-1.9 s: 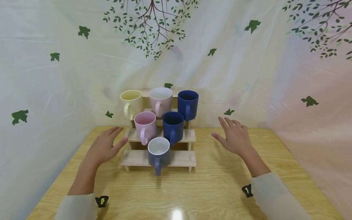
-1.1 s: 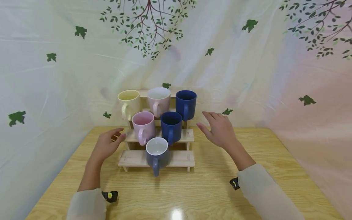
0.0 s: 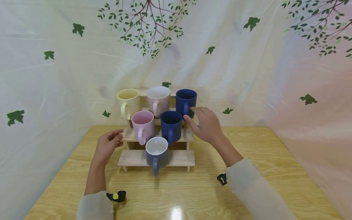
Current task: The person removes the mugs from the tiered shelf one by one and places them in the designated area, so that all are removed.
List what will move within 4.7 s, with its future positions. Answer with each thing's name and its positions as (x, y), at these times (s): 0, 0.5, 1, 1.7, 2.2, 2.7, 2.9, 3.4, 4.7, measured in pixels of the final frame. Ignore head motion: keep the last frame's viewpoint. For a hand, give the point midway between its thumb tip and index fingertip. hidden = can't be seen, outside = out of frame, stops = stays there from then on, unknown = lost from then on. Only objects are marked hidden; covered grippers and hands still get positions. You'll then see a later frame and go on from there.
dark blue mug: (186, 103) (186, 103) (186, 103) (186, 104) (186, 104) (186, 104) (187, 105) (194, 106) (245, 116)
right hand: (188, 113) (185, 113) (186, 110) (186, 108) (187, 109) (191, 110) (194, 109) (203, 110) (250, 121)

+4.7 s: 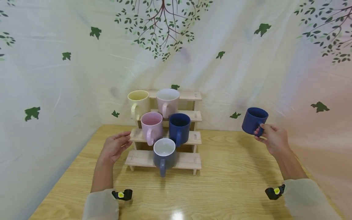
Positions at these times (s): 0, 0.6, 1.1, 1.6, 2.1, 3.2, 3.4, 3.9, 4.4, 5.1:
dark blue mug: (255, 121) (255, 126) (253, 130) stops
right hand: (259, 126) (260, 131) (258, 134) (260, 137) (260, 136) (264, 127) (262, 124) (248, 120) (227, 114) (199, 111)

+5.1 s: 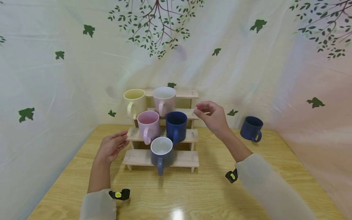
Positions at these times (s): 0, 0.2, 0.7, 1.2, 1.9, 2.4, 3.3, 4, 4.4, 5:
right hand: (196, 109) (189, 109) (176, 110) (164, 111) (159, 112) (159, 111) (160, 109) (163, 106) (164, 106) (165, 101)

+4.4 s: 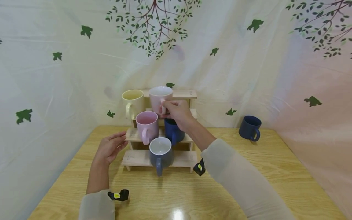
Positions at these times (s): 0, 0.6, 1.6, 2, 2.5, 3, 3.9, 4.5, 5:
pale pink mug with white inside: (161, 100) (161, 95) (179, 87) (196, 86) (217, 88) (229, 99) (231, 119) (231, 127) (232, 127)
right hand: (162, 106) (164, 101) (184, 94) (201, 93) (221, 94) (233, 105) (234, 125) (234, 132) (235, 131)

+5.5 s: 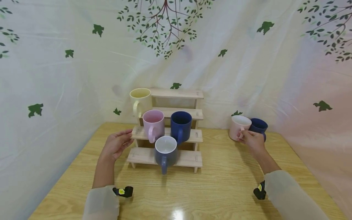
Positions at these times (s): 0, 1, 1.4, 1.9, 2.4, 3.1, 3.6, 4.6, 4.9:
right hand: (240, 133) (241, 133) (244, 131) (243, 122) (226, 114) (201, 108) (187, 107) (157, 110) (151, 110)

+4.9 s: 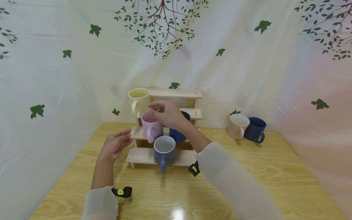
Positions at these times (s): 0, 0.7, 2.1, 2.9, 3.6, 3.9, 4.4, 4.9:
yellow mug: (140, 101) (140, 101) (139, 100) (138, 100) (138, 100) (135, 100) (132, 99) (132, 97)
right hand: (149, 110) (137, 109) (132, 109) (132, 111) (134, 108) (134, 107) (134, 106) (136, 102)

